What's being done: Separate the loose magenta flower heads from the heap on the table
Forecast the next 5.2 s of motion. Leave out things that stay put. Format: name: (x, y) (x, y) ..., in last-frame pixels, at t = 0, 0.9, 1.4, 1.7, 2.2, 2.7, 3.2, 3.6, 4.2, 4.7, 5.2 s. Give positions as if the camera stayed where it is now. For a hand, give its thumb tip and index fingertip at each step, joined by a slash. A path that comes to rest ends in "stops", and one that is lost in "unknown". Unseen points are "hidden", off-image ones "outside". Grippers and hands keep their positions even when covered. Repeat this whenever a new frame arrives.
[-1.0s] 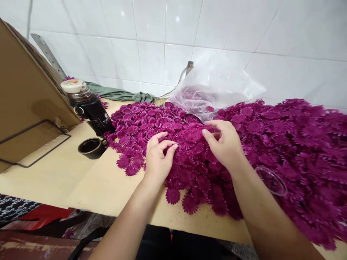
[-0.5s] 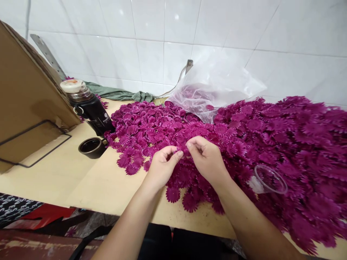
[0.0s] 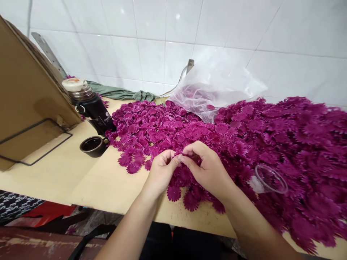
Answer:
stack of magenta flower heads: (178, 156) (176, 155) (184, 157) (176, 162) (178, 160) (180, 157) (182, 149) (187, 152) (199, 145) (197, 155) (194, 153)
left hand: (186, 154)/(177, 164) (185, 154)/(174, 166) (188, 159)/(176, 170) (181, 161)/(177, 164) (183, 156)/(172, 169) (183, 158)/(172, 168) (180, 156)/(176, 145) (181, 156)/(185, 152) (162, 160)/(161, 149) (200, 162)/(201, 154) (189, 146)/(190, 149)
right hand: (182, 157)/(183, 159) (179, 160)/(178, 153) (182, 158)/(187, 159) (218, 121)/(217, 117) (177, 165)/(177, 162) (188, 151)/(188, 152) (186, 148)/(180, 140) (189, 150)/(194, 151) (190, 144)/(203, 158) (190, 153)/(195, 165) (192, 155)/(211, 168)

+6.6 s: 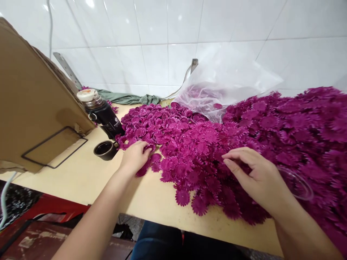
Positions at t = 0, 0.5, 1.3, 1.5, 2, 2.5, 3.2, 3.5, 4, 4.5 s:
stack of magenta flower heads: (150, 147) (169, 135) (198, 128) (197, 132) (194, 130) (199, 137) (199, 131) (204, 136) (197, 134) (213, 150)
left hand: (150, 148)/(150, 150) (168, 134)/(169, 139) (209, 132)/(203, 131) (206, 131)/(200, 133) (202, 126)/(198, 138) (209, 134)/(204, 140) (209, 131)/(206, 134) (212, 135)/(209, 137) (209, 132)/(202, 140) (221, 152)/(217, 150)
right hand: (226, 161)/(223, 160) (206, 151)/(202, 150) (202, 121)/(200, 125) (231, 110)/(227, 109) (195, 134)/(193, 137) (226, 118)/(227, 106) (204, 126)/(202, 129) (242, 112)/(242, 107) (199, 140)/(198, 137) (259, 151)/(258, 144)

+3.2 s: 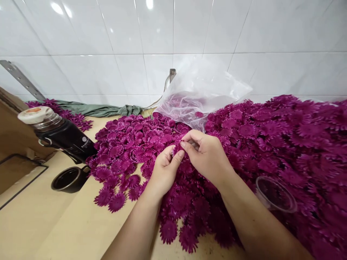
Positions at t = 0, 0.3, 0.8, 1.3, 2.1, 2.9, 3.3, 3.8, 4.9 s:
stack of magenta flower heads: (179, 149) (185, 154) (177, 154) (195, 175) (318, 209) (332, 216) outside (337, 231) (175, 178)
left hand: (189, 150)/(188, 151) (192, 154)/(191, 154) (188, 152)/(183, 159) (202, 178)/(200, 173) (268, 193)/(273, 169) (273, 195)/(270, 177) (277, 237)/(265, 220) (283, 230)/(275, 217) (179, 173)/(173, 184)
right hand: (184, 142)/(182, 146) (220, 124)/(220, 118) (180, 160)/(178, 156) (241, 171)/(240, 161) (316, 207)/(307, 204) (327, 216)/(312, 210) (344, 233)/(325, 220) (334, 234)/(315, 221) (179, 185)/(182, 173)

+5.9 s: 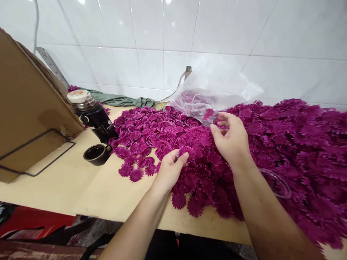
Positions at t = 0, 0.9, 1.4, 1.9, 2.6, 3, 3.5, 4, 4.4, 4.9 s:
stack of magenta flower heads: (185, 153) (184, 156) (177, 153) (177, 156) (179, 155) (177, 152) (178, 151) (181, 158) (178, 153) (181, 155)
left hand: (193, 153)/(185, 162) (189, 155)/(187, 160) (186, 149)/(177, 161) (186, 152)/(178, 162) (186, 153)/(183, 156) (186, 150)/(187, 158) (184, 150)/(181, 159) (189, 158)/(186, 156) (181, 149)/(178, 162) (183, 151)/(185, 165)
right hand: (213, 126)/(216, 117) (209, 128)/(206, 128) (178, 159)/(177, 153) (203, 133)/(205, 122) (200, 136)/(201, 126) (178, 153)/(177, 152) (184, 150)/(182, 141) (207, 132)/(206, 131) (181, 158)/(178, 151) (185, 153)/(183, 153)

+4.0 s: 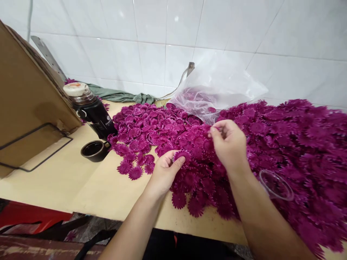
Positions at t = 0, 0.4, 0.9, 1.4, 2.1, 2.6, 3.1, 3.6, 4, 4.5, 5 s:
stack of magenta flower heads: (183, 157) (179, 152) (183, 153) (181, 151) (182, 156) (188, 152) (191, 158) (186, 153) (192, 148) (178, 144) (191, 146)
left hand: (192, 157)/(187, 154) (183, 147)/(179, 161) (186, 150)/(186, 164) (187, 150)/(182, 162) (194, 155)/(190, 158) (196, 155)/(195, 154) (196, 158)/(192, 159) (192, 152)/(189, 157) (194, 149)/(196, 150) (183, 143)/(183, 147) (197, 149)/(191, 157)
right hand: (210, 131)/(209, 130) (182, 157)/(180, 149) (187, 152)/(185, 152) (186, 153)/(185, 144) (202, 143)/(200, 134) (192, 150)/(192, 154) (211, 136)/(212, 133) (203, 138)/(216, 151) (191, 143)/(203, 156) (209, 135)/(211, 125) (196, 142)/(196, 144)

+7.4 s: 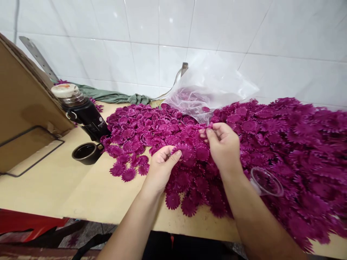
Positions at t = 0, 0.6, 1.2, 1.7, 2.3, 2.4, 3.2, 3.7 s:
stack of magenta flower heads: (183, 152) (182, 151) (183, 150) (178, 152) (186, 150) (182, 153) (189, 155) (197, 153)
left hand: (187, 151)/(182, 154) (190, 152)/(179, 158) (187, 149)/(181, 159) (182, 154)/(175, 153) (188, 152)/(183, 154) (186, 151)/(180, 153) (186, 153)/(183, 153) (195, 157)/(196, 158)
right hand: (206, 130)/(205, 130) (180, 156)/(179, 153) (183, 150)/(186, 150) (208, 132)/(209, 125) (190, 144)/(192, 156) (198, 138)/(198, 149) (197, 141)/(213, 156) (192, 137)/(200, 153)

